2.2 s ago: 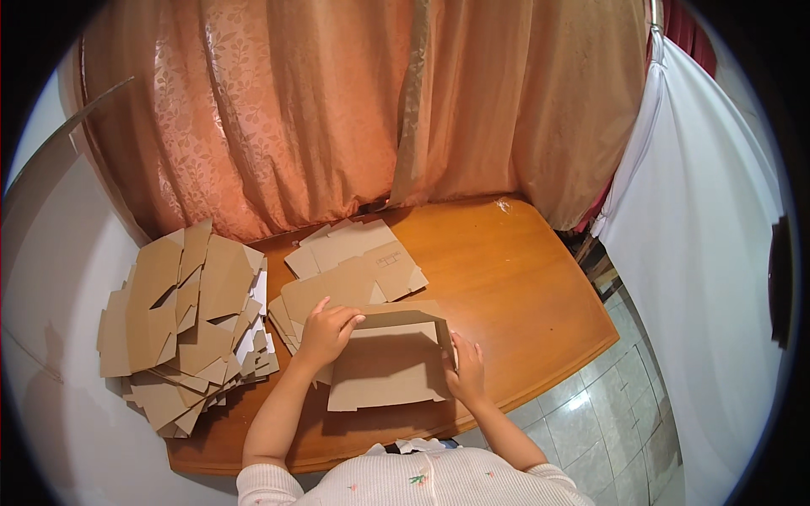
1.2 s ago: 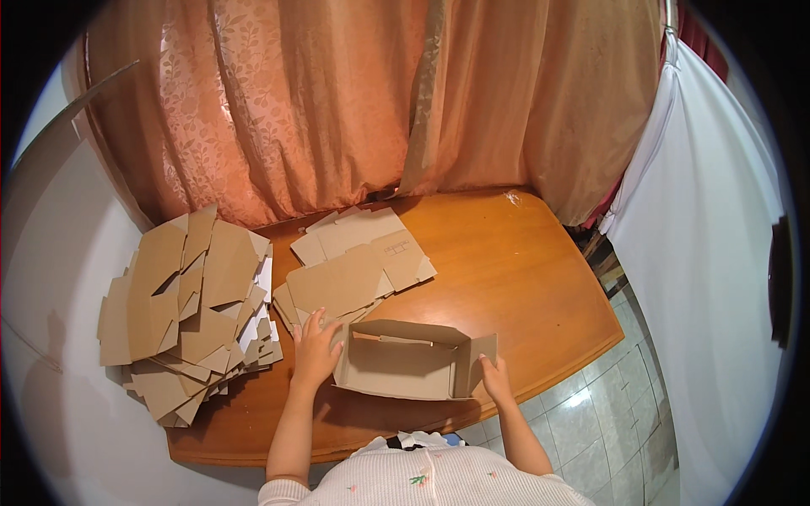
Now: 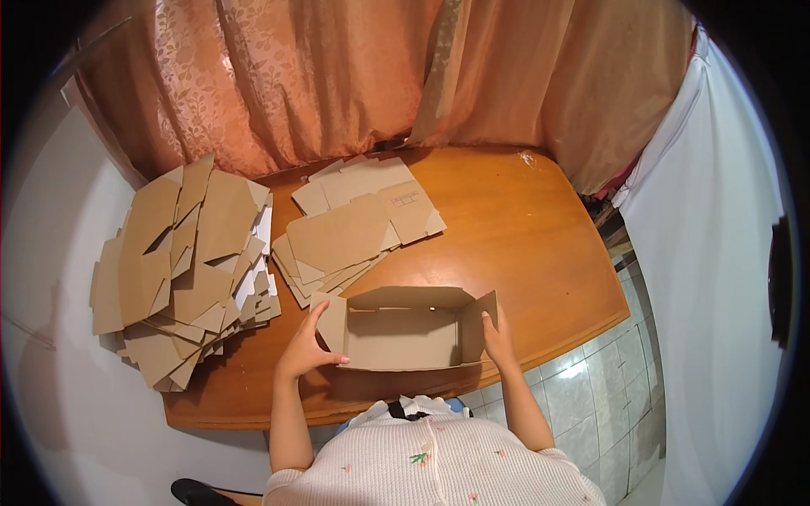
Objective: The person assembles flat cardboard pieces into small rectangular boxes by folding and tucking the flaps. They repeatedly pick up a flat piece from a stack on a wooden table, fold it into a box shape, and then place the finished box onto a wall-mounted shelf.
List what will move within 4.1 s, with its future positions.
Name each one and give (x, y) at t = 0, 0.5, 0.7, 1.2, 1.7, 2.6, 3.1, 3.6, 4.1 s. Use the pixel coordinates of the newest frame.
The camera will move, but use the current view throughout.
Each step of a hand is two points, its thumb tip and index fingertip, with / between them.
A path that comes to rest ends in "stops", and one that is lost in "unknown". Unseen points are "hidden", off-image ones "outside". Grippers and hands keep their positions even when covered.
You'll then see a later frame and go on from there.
brown cardboard box: (405, 330) (408, 327) (416, 331) (422, 325) (426, 325) (425, 323) (421, 324) (424, 320) (424, 317)
left hand: (347, 362)/(325, 302) (359, 358)/(326, 297) (363, 371)/(336, 300) (365, 347)/(341, 289) (365, 327)/(361, 285) (397, 330)/(400, 315) (401, 330)/(397, 325) (404, 324)/(403, 303) (405, 324)/(400, 308)
right hand: (485, 312)/(488, 295) (488, 309)/(488, 292) (498, 311)/(503, 293) (504, 315)/(509, 299) (487, 317)/(491, 298) (482, 315)/(487, 296) (466, 320)/(477, 297) (459, 324)/(485, 294) (458, 319)/(483, 290)

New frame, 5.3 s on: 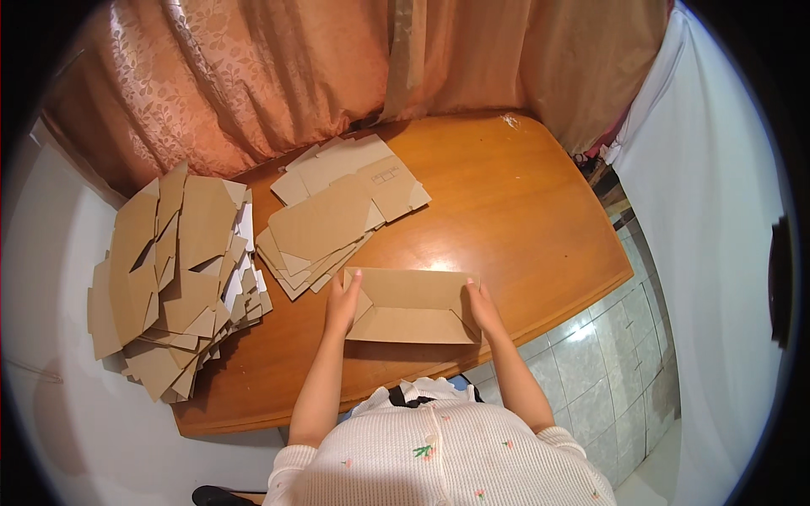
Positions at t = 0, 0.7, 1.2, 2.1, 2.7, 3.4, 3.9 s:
brown cardboard box: (411, 307) (406, 295) (408, 297) (399, 295) (387, 287) (414, 279) (469, 268)
left hand: (362, 274)/(351, 270) (340, 330)/(329, 310) (346, 348)/(345, 329) (356, 359)/(346, 339) (432, 342)/(437, 317) (452, 336)/(462, 307) (482, 279)/(483, 252)
right hand: (469, 280)/(469, 276) (484, 317)/(477, 315) (379, 342)/(362, 323) (376, 352)/(362, 343) (455, 335)/(454, 309) (468, 333)/(477, 313) (507, 324)/(514, 307)

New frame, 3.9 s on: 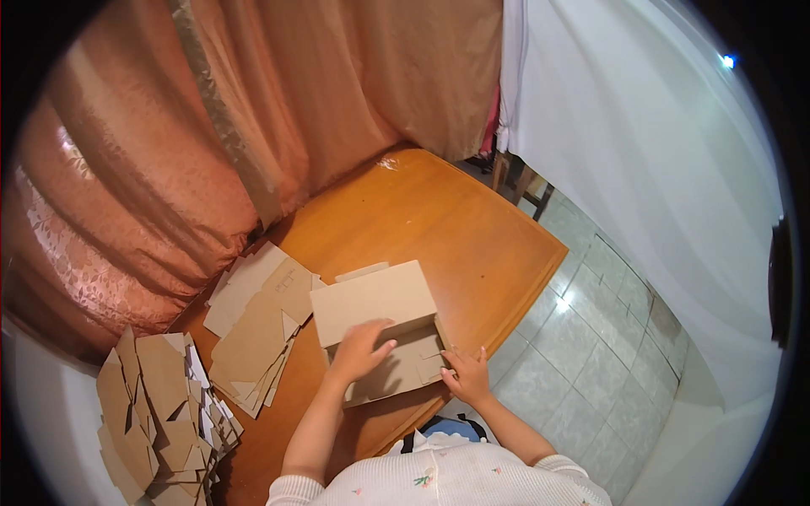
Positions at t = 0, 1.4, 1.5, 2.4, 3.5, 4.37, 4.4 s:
left hand: (394, 347)/(388, 320) (383, 389)/(366, 376) (383, 392)/(369, 377) (379, 385)/(369, 374) (370, 380)/(365, 376) (372, 372)/(336, 356) (373, 372)/(338, 356)
right hand: (443, 370)/(445, 351) (438, 359)/(457, 319) (437, 362)/(456, 323) (435, 358)/(451, 329) (450, 358)/(453, 345) (416, 384)/(415, 356) (415, 383)/(413, 354)

